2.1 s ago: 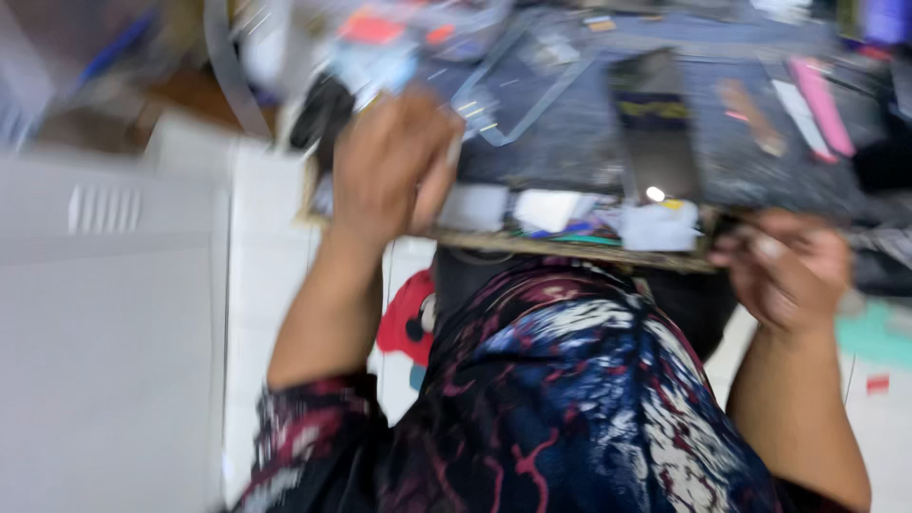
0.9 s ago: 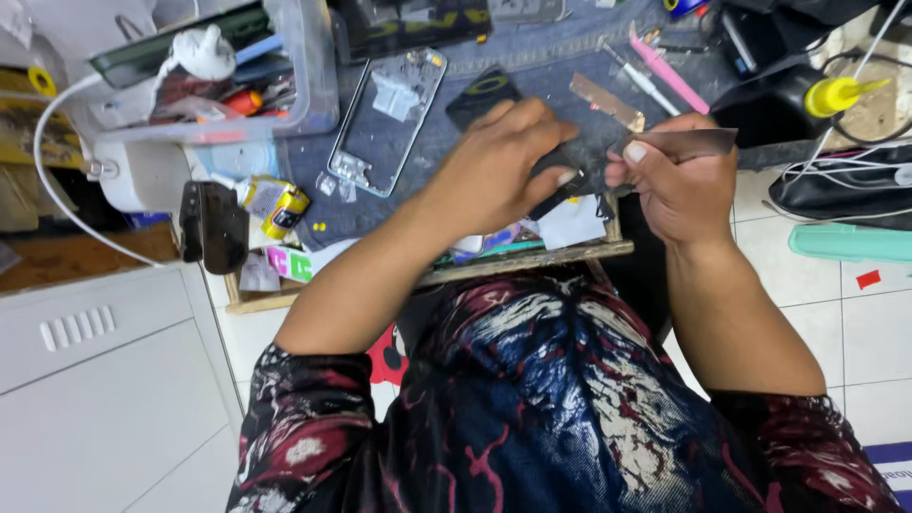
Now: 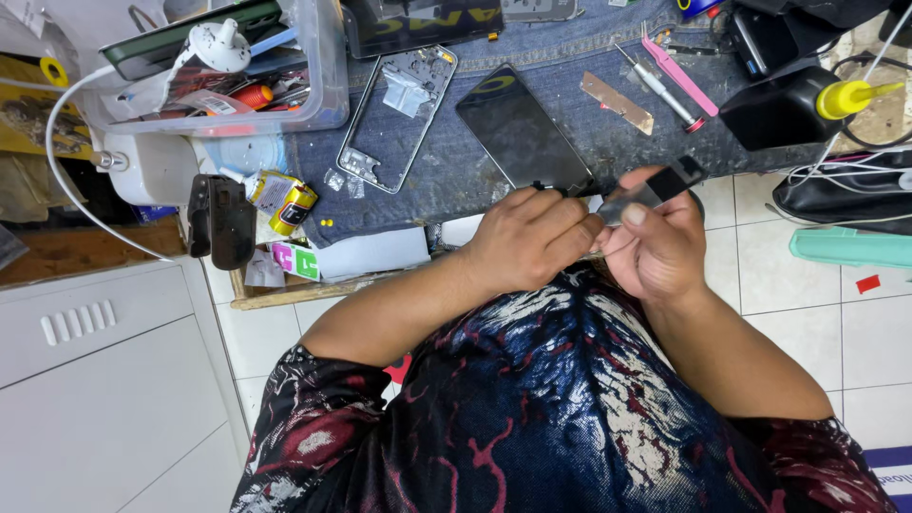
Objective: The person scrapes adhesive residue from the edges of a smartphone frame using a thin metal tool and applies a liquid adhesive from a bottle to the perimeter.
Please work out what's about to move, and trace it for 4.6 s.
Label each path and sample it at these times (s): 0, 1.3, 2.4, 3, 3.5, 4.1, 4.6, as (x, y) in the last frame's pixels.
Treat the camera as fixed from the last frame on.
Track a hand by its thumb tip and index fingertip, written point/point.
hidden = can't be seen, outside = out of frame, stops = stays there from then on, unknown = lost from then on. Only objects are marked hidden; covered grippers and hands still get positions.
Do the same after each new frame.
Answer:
black smartphone: (523, 134) (540, 159) (513, 134) (512, 144) stops
thin flat metal pry tool: (653, 191) (666, 139) (599, 194) (605, 154) (603, 138) (599, 147) (594, 135)
left hand: (589, 243)/(597, 223) (527, 191)/(536, 112) (523, 166)/(522, 124) (520, 162)/(521, 112) (526, 162)/(513, 105) stops
right hand: (633, 211)/(630, 185) (628, 143)/(639, 135) (570, 158)/(589, 169) (575, 131)/(590, 132) (589, 126)/(583, 122) (570, 115)/(573, 123) (569, 114)/(566, 117)

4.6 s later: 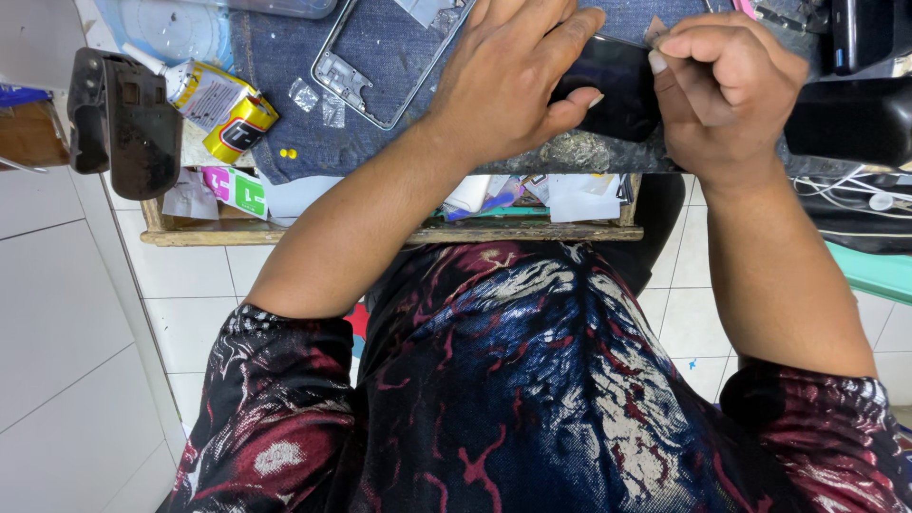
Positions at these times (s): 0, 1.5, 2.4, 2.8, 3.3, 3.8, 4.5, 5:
thin flat metal pry tool: (695, 86) (694, 79) (703, 71) (714, 24) (703, 58) (683, 61) (697, 82) (699, 97)
left hand: (583, 103)/(593, 15) (576, 109)/(587, 25) (574, 112)/(584, 24) (571, 111)/(582, 26) (573, 111)/(584, 29) (578, 113)/(588, 28) (578, 121)/(590, 31) (576, 123)/(588, 34)
right hand: (667, 46)/(668, 51) (662, 51)/(674, 51) (659, 51)/(670, 54) (662, 59)/(671, 58) (659, 56)/(656, 61) (656, 53)/(656, 62) (671, 70)/(670, 76) (681, 80)/(684, 84)

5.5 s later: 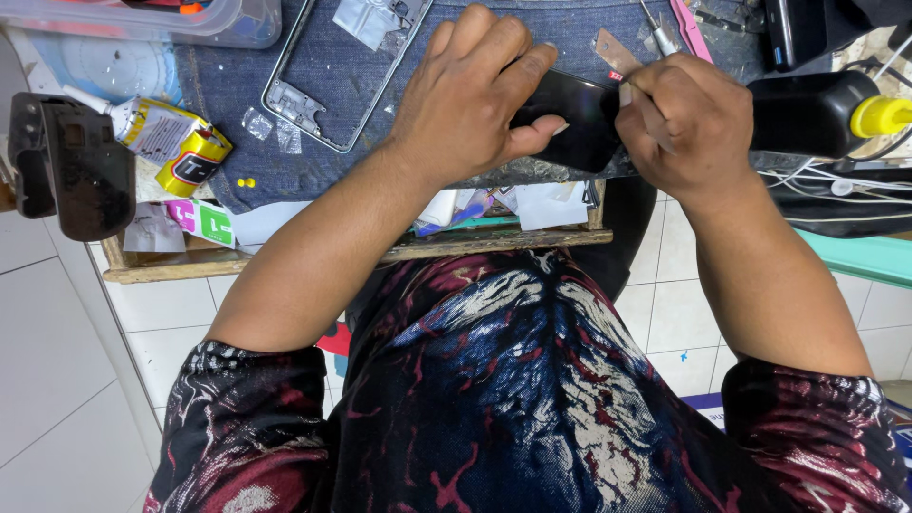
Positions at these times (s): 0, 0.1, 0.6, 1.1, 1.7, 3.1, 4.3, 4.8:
black smartphone: (550, 108) (548, 110) (559, 113) (557, 115) (570, 107) stops
thin flat metal pry tool: (648, 111) (646, 115) (688, 49) (674, 94) (690, 66) (864, 160) (723, 121) (714, 120)
black bottle with yellow nozzle: (818, 114) (818, 114) (818, 114) (818, 114) (818, 114) (831, 93) (745, 97) (738, 97)
left hand: (546, 138)/(547, 56) (543, 140)/(546, 57) (548, 136)/(551, 58) (548, 140)/(552, 59) (565, 124)/(564, 40) (565, 119)/(560, 43) (558, 127)/(556, 51) (559, 129)/(557, 53)
right hand: (635, 97)/(638, 95) (631, 96)/(635, 97) (633, 88)/(636, 92) (637, 98)/(646, 100) (657, 77)/(657, 75) (814, 121)/(853, 142) (718, 130)/(745, 110) (707, 122)/(733, 104)

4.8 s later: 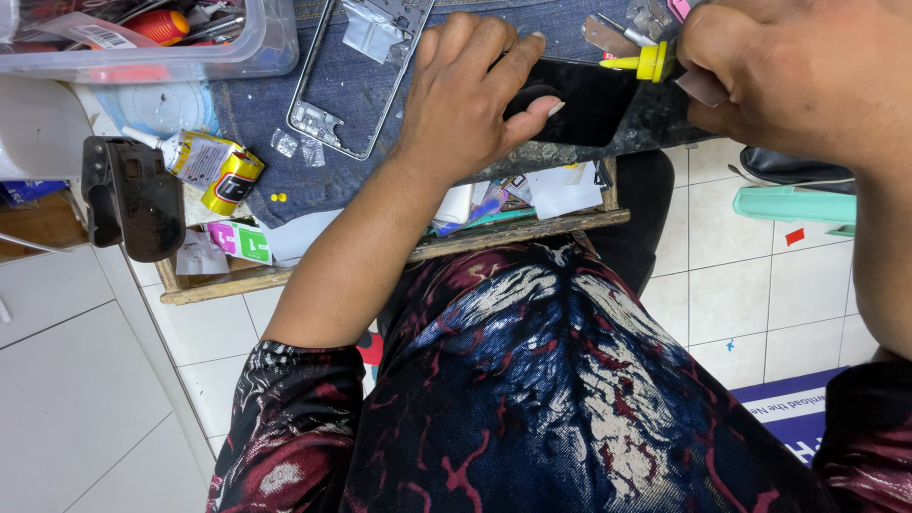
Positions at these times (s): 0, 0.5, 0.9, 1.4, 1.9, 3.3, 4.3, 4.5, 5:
black smartphone: (556, 97) (546, 91) (558, 88) (560, 90) (538, 101) (517, 116) stops
thin flat metal pry tool: (703, 87) (807, 95) (881, 101) (798, 174) (703, 118) (645, 128) (641, 134) (653, 105) (654, 105)
black bottle with yellow nozzle: (712, 60) (866, 33) (860, 43) (825, 66) stops
left hand: (551, 113)/(538, 42) (546, 109)/(532, 42) (553, 105)/(534, 57) (539, 106)/(531, 63) (512, 98)/(503, 22) (499, 107)/(495, 35) (505, 115)/(501, 60) (499, 110)/(494, 46) (498, 102)/(486, 35)
right hand: (698, 90)/(717, 69) outside (839, 66)/(887, 78) (759, 196)/(804, 162) (660, 110)/(680, 105) (586, 96)/(619, 102) (595, 87)/(630, 104) (605, 73)/(629, 76) (598, 73)/(629, 80)

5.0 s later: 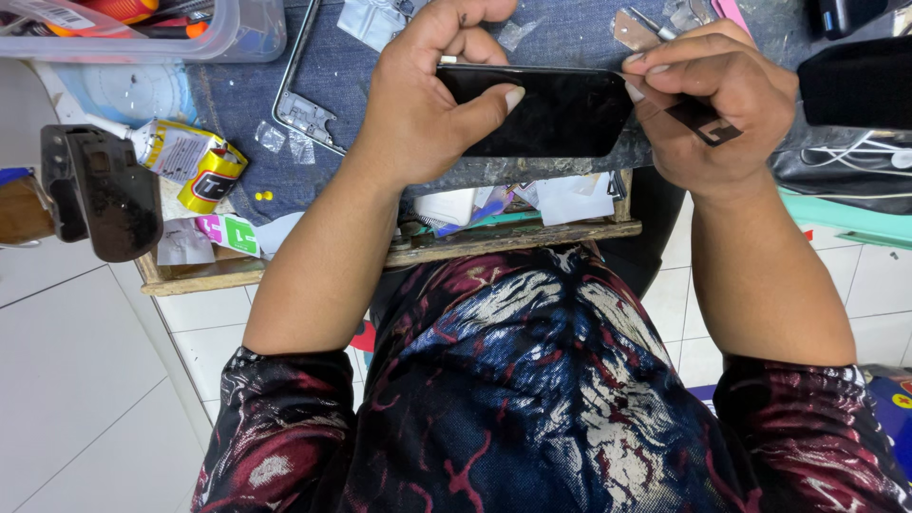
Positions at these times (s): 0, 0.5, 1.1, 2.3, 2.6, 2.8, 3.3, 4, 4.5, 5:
black smartphone: (533, 111) (534, 110) (529, 112) (529, 108) (529, 109) (529, 110) (521, 114) (528, 113) (525, 134) (519, 76)
thin flat metal pry tool: (684, 110) (683, 113) (653, 124) (641, 145) (640, 146) (639, 147) (637, 147) (703, 97) (712, 147) (610, 147)
left hand: (511, 94)/(504, 19) (511, 92)/(498, 23) (513, 95)/(504, 34) (505, 108)/(496, 45) (509, 109)/(507, 48) (510, 110)/(508, 50) (507, 114)/(502, 57) (498, 94)/(483, 66) (490, 116)/(501, 45) (510, 31)/outside
right hand: (624, 69)/(660, 80) (621, 68)/(658, 82) (616, 65)/(638, 85) (608, 101)/(639, 112) (607, 96)/(641, 113) (610, 105)/(640, 113) (601, 91)/(634, 111) (655, 63)/(672, 58) (700, 145)/(701, 100) (591, 128)/(590, 102)

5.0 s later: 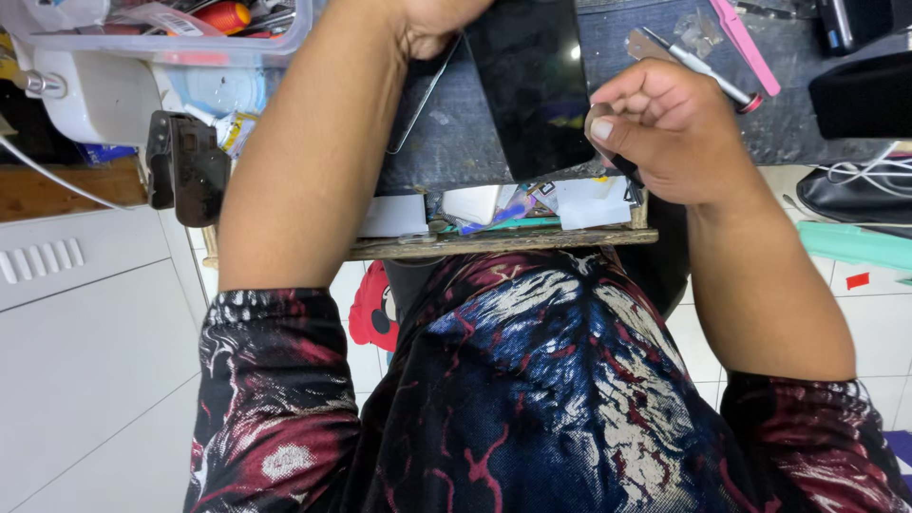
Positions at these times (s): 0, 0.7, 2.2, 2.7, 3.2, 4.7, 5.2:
black smartphone: (533, 78) (548, 57) (606, 57) hidden hidden (570, 28) hidden
thin flat metal pry tool: (616, 145) (620, 118) hidden hidden hidden hidden hidden
left hand: (526, 37)/outside (553, 91)/(545, 5) (607, 86)/(572, 28) unknown
right hand: (598, 127)/(598, 103) (614, 125)/(608, 106) (550, 101)/(559, 106) (412, 105)/(423, 109) (402, 108)/(415, 110) unknown

